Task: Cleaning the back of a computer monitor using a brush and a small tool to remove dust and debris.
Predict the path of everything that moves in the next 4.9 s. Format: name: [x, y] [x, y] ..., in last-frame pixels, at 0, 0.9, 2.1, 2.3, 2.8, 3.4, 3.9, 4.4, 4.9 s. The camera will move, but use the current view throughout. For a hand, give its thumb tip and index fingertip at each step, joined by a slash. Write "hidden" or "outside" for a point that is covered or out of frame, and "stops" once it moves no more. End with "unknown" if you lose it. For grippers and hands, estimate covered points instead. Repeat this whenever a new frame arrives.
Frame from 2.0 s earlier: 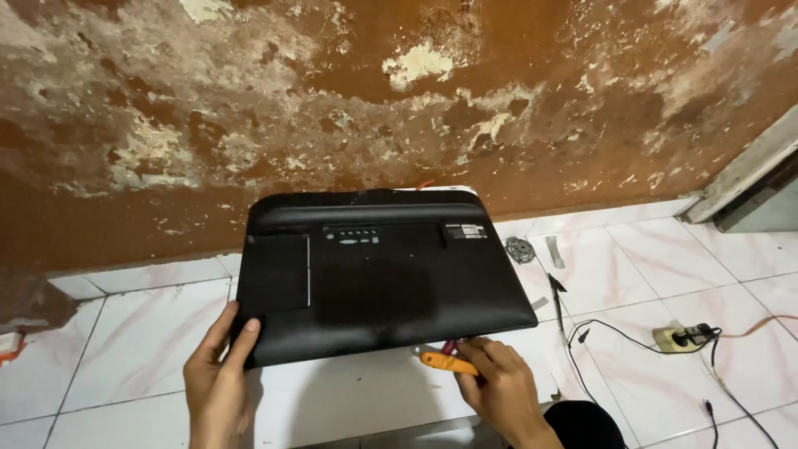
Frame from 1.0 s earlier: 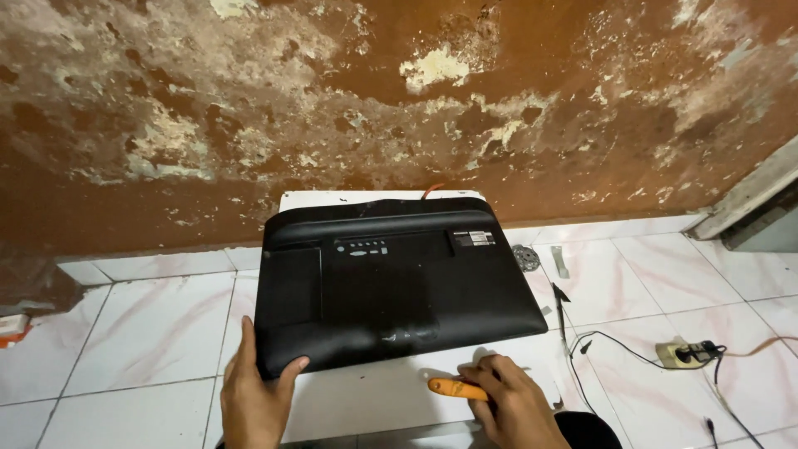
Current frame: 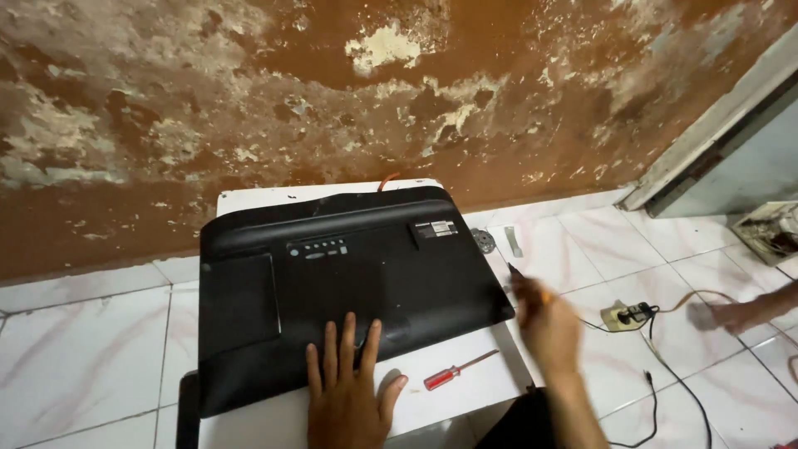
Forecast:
orange-handled brush: [531, 294] [385, 237] [325, 221] [294, 207] [295, 192] [216, 237] [245, 230] [257, 284] [295, 325]
left hand: [403, 376]/[372, 329] [411, 380]/[376, 327] [415, 382]/[375, 328] [414, 386]/[377, 328] [411, 390]/[380, 333] [401, 370]/[376, 377] [390, 371]/[372, 363] [390, 374]/[377, 381] [389, 373]/[371, 387]
right hand: [524, 294]/[519, 279] [381, 247]/[389, 245] [334, 242]/[308, 207] [274, 219]/[265, 214] [295, 200]/[294, 196] [204, 253]/[208, 244] [258, 248]/[261, 242] [262, 299]/[272, 300] [280, 348]/[283, 349]

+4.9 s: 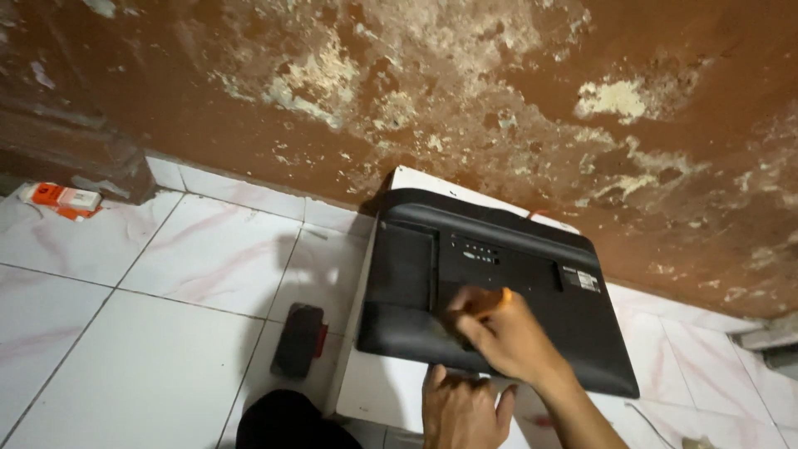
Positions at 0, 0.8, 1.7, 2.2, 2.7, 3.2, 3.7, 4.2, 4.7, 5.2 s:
orange-handled brush: [475, 309] [512, 303] [481, 243] [456, 259] [471, 245] [458, 253] [544, 262] [519, 288] [507, 337] [573, 368]
left hand: [509, 390]/[481, 394] [492, 384]/[474, 406] [516, 382]/[473, 327] [518, 383]/[476, 324] [520, 380]/[473, 324] [514, 383]/[475, 322] [516, 377]/[474, 321] [511, 381]/[472, 325] [516, 389]/[469, 319] [508, 391]/[481, 324]
right hand: [457, 322]/[454, 325] [500, 310]/[489, 299] [470, 253]/[459, 254] [466, 267]/[450, 264] [486, 254]/[476, 239] [462, 269]/[443, 257] [549, 278]/[540, 267] [504, 297]/[496, 297] [493, 345]/[485, 336] [557, 381]/[552, 359]

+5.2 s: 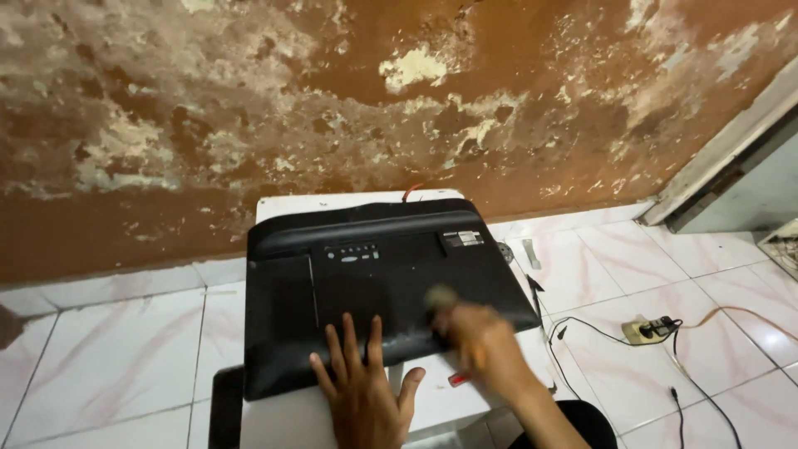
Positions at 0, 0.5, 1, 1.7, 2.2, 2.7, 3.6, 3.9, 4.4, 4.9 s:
orange-handled brush: [459, 329] [548, 328] [522, 305] [463, 225] [441, 207] [451, 198] [208, 249] [267, 197] [318, 207] [357, 215]
left hand: [423, 372]/[374, 323] [422, 366]/[389, 321] [468, 284]/[433, 244] [468, 286]/[429, 248] [472, 288]/[429, 254] [465, 287]/[428, 257] [449, 294]/[419, 260] [453, 322]/[419, 293] [464, 337]/[422, 315] [458, 298]/[405, 276]
right hand: [449, 347]/[440, 329] [537, 334]/[529, 312] [516, 319]/[504, 280] [450, 230]/[440, 218] [432, 212]/[427, 196] [438, 198]/[434, 193] [201, 256]/[202, 250] [251, 218]/[273, 219] [305, 227]/[310, 223] [350, 231]/[344, 226]

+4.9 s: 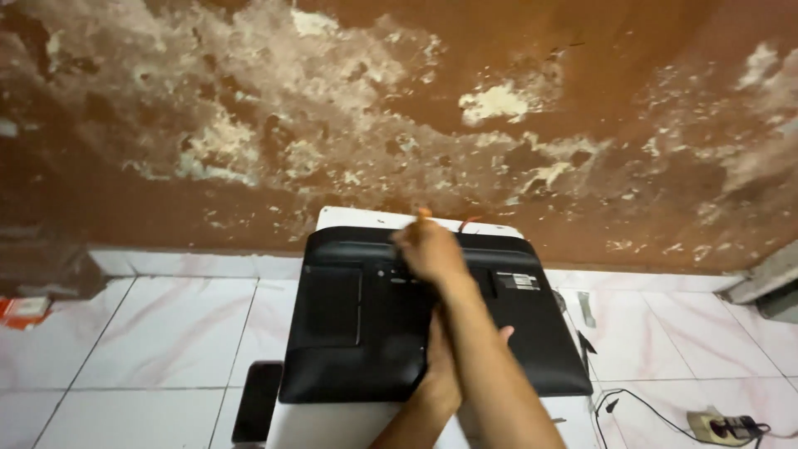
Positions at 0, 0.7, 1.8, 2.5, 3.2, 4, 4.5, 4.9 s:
orange-handled brush: [418, 229] [544, 272] [479, 254] [422, 227] [445, 233] [408, 245] [418, 246] [409, 248]
left hand: [507, 334]/[454, 299] [500, 313]/[472, 308] [380, 233]/[358, 213] [389, 220]/[368, 226] [404, 239]/[385, 226] [368, 207]/[358, 217] stops
right hand: [408, 245]/[402, 239] [534, 272]/[530, 258] [458, 266]/[463, 265] [407, 242]/[410, 248] [425, 238]/[422, 236] [390, 258]/[383, 246] [399, 246]/[392, 234] [395, 256]/[387, 235]

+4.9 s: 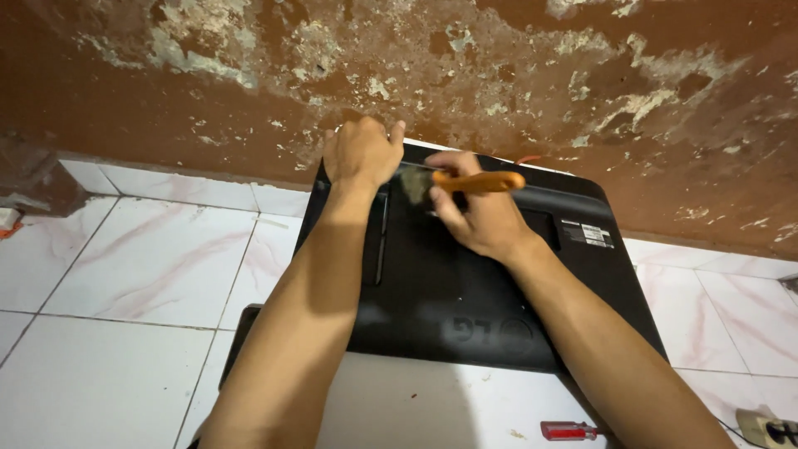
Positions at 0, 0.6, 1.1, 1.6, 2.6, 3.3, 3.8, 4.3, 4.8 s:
orange-handled brush: [458, 183] [425, 221] [453, 219] [440, 230] [444, 208] [448, 209] [462, 210] [469, 180] [453, 192]
right hand: [436, 194]/[429, 162] [423, 216]/[408, 209] [435, 217]/[437, 222] [419, 224]/[421, 231] [421, 206]/[412, 202] [419, 205]/[408, 195] [438, 209]/[435, 193] [441, 190]/[434, 179] [432, 189]/[434, 192]

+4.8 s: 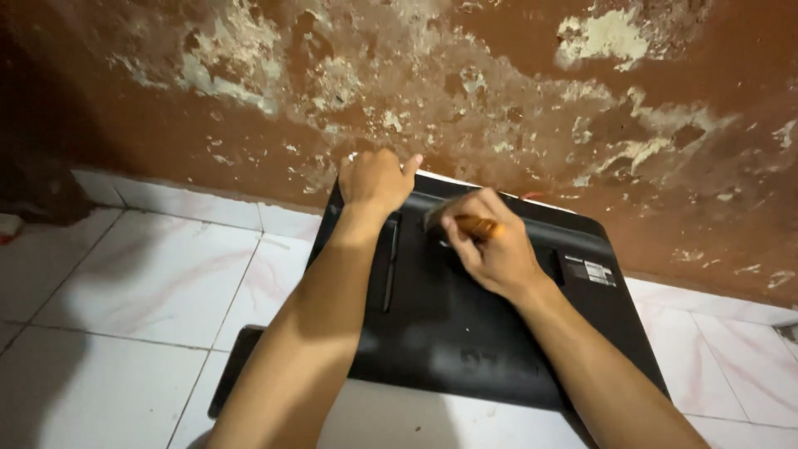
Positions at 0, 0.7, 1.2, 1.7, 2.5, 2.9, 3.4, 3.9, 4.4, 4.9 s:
orange-handled brush: [463, 224] [436, 253] [477, 222] [464, 217] [472, 207] [546, 226] [561, 224] [443, 223] [433, 238] [464, 210]
right hand: [443, 221]/[444, 224] [412, 244]/[414, 243] [454, 224]/[446, 234] [447, 221]/[443, 220] [455, 222]/[460, 235] [528, 244]/[540, 248] [543, 243]/[547, 232] [438, 231]/[429, 217] [416, 237]/[409, 234] [448, 213]/[445, 211]

